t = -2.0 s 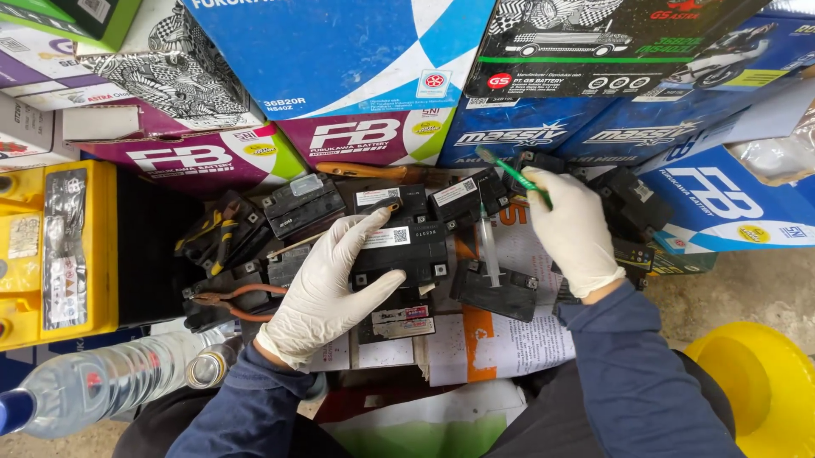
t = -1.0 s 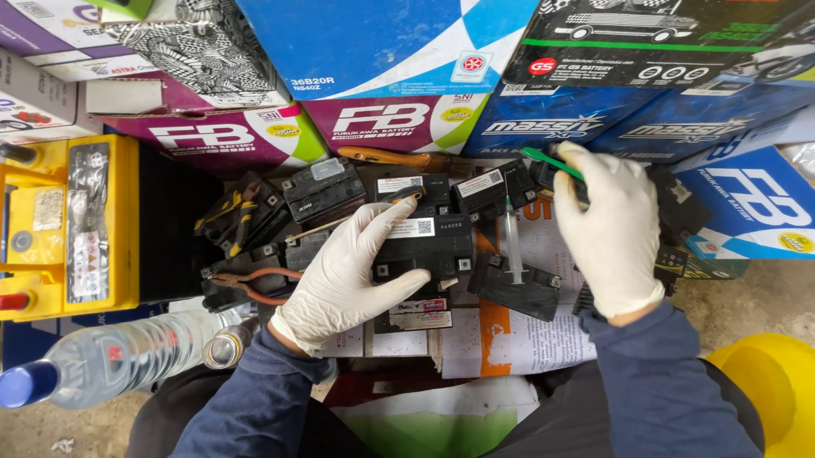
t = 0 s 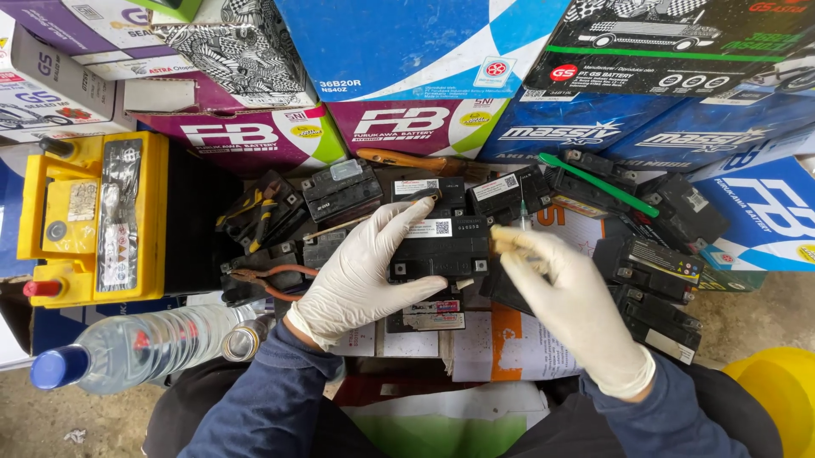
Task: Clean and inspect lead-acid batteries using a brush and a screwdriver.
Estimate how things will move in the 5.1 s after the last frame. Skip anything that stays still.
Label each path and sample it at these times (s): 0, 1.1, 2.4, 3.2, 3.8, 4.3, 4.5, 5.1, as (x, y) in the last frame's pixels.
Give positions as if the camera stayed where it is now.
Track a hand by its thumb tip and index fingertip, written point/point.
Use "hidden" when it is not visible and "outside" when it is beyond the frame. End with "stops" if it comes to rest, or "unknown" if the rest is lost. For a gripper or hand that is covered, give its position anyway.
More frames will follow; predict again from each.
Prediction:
screwdriver with black and orange handle: (410, 200) (392, 207) (627, 219) (619, 219) (612, 218) (603, 217) stops
left hand: (441, 283)/(428, 200) (360, 224)/(364, 200) (432, 257)/(418, 199) (448, 261)/(442, 209) (448, 262)/(444, 210) stops
right hand: (506, 261)/(493, 231) (528, 230)/(522, 190) (697, 197)/(688, 171) (677, 188)/(666, 169) (667, 185)/(655, 182) (658, 181)/(643, 179) stops

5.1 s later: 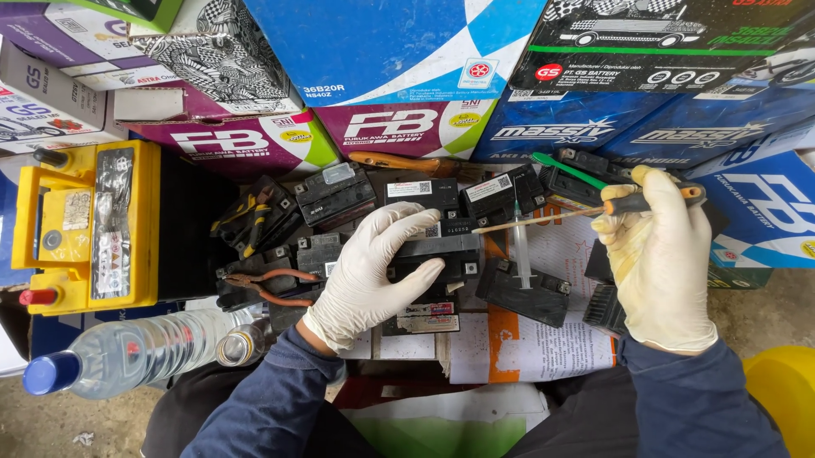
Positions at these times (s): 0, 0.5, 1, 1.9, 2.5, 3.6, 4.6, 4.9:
screwdriver with black and orange handle: (593, 211) (571, 206) (566, 207) (560, 215) (548, 222) (524, 226) (508, 244) (494, 256)
black battery cover strip: (434, 246) (406, 205) (284, 170) (313, 195) (304, 201) stops
left hand: (438, 262)/(435, 215) (394, 222)/(405, 195) (299, 198)/(276, 161) (330, 219)/(300, 183) (393, 300)/(383, 200) (424, 288)/(417, 222) (409, 289)/(407, 221) (411, 292)/(400, 205)
right hand: (652, 174)/(637, 174) (632, 179)/(612, 180) (625, 180)/(606, 180) (623, 188)/(595, 179) (603, 201)/(586, 188) (560, 222)/(579, 155) (533, 245)/(564, 173) (513, 265)/(539, 186)

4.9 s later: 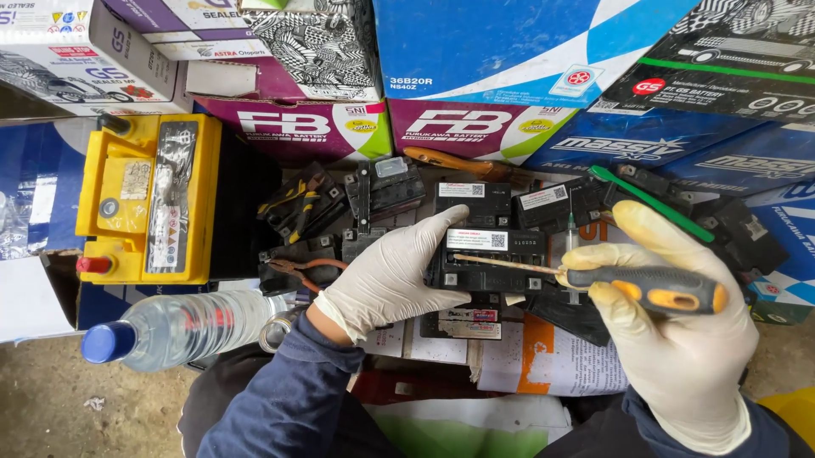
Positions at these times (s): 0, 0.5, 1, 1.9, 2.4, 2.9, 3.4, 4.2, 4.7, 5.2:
screwdriver with black and orange handle: (579, 276) (554, 252) (581, 213) (568, 230) (571, 231) (579, 232) (589, 232) (606, 233) (613, 233) (631, 237)
small black rubber cell cap: (452, 257) (452, 257) (453, 256) (453, 254) (463, 243) (398, 235) hidden hidden hidden hidden
left hand: (466, 299)/(465, 210) (467, 298)/(467, 223) (450, 257)/(465, 211) (453, 253)/(471, 218) (458, 249)/(461, 244) (393, 232)/(401, 229) (371, 257)/(375, 260) (373, 246)/(383, 248) (358, 248)/(381, 235) (421, 229)/(436, 218)
right hand: (605, 289)/(636, 208) (550, 253)/(579, 156) (622, 189)/(626, 137) (623, 208)/(602, 187) (632, 208)/(607, 194) (646, 213)/(622, 192) (655, 211)/(636, 186) (663, 210)/(654, 178) (673, 211)/(666, 179) (690, 222)/(696, 177)

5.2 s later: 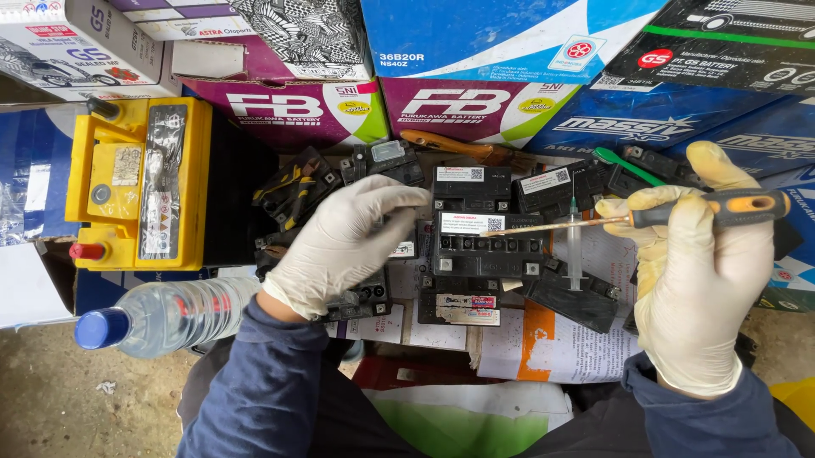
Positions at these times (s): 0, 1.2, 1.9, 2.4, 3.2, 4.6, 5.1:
screwdriver with black and orange handle: (630, 219) (610, 214) (611, 211) (610, 213) (599, 196) (609, 203) (613, 201)
small black rubber cell cap: (466, 243) hidden hidden hidden (478, 222) hidden hidden
left hand: (414, 212)/(429, 202) (459, 242)/(474, 208) (460, 240)/(474, 206) (464, 241)/(477, 207) (471, 230)/(478, 226) (393, 242)/(393, 241) (389, 250)/(399, 227)
right hand: (692, 201)/(701, 154) (654, 201)/(681, 122) (659, 194)/(672, 130) (657, 199)/(670, 133) (663, 169)/(632, 147) (683, 170)/(654, 140) (686, 170)/(656, 139)

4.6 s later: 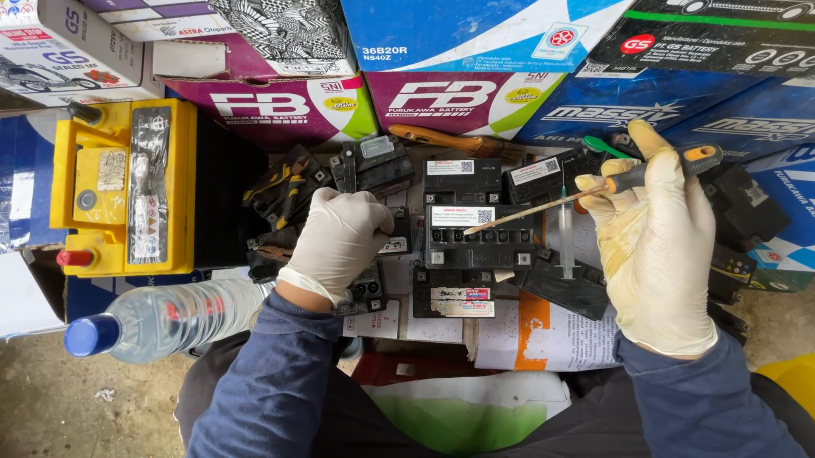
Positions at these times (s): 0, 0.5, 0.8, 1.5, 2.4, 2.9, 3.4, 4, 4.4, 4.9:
screwdriver with black and orange handle: (596, 190) (600, 188) (625, 189) (605, 224) (591, 190) (592, 190) (606, 186) (617, 188) stops
small black rubber cell cap: (472, 237) (472, 237) (472, 237) (472, 237) (472, 238) (474, 239) (429, 205) hidden hidden hidden
left hand: (385, 238)/(385, 236) (381, 245)/(390, 222) (417, 206)/(419, 180) (470, 271)/(474, 199) (470, 240)/(471, 227) (472, 240)/(468, 239) (423, 207)/(432, 194) (378, 219)/(383, 233) (373, 231)/(385, 235) (374, 231)/(390, 224)
right hand: (666, 154)/(638, 126) (669, 153)/(640, 124) (690, 160)/(678, 112) (626, 216)/(651, 145) (649, 156)/(620, 139) (655, 155)/(621, 137) (673, 152)/(646, 131) (683, 154)/(662, 121) stops

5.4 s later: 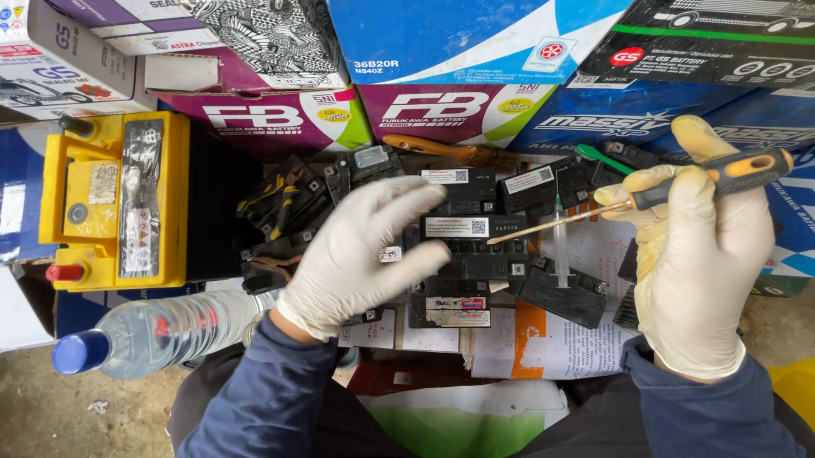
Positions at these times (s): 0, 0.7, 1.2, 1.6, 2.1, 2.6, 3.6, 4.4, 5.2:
screwdriver with black and orange handle: (633, 201) (631, 205) (600, 203) (588, 207) (585, 209) (580, 209) (585, 204) (603, 200) (651, 217)
small black rubber cell cap: (481, 246) hidden hidden (482, 246) (476, 253) (455, 243) hidden hidden hidden
left hand: (445, 255)/(436, 191) (477, 281)/(480, 241) (482, 284)/(483, 245) (480, 259)/(483, 245) (473, 251)/(470, 257) (446, 238)/(448, 250) (351, 246)/(356, 245) (358, 226)/(359, 200) (490, 282)/(491, 243)
right hand: (692, 172)/(688, 123) (678, 183)/(676, 134) (656, 171)/(629, 153) (647, 174)/(617, 162) (644, 178)/(609, 163) (649, 179)/(614, 159) (648, 171)/(619, 152) (672, 164)/(644, 144) (692, 212)/(719, 123)

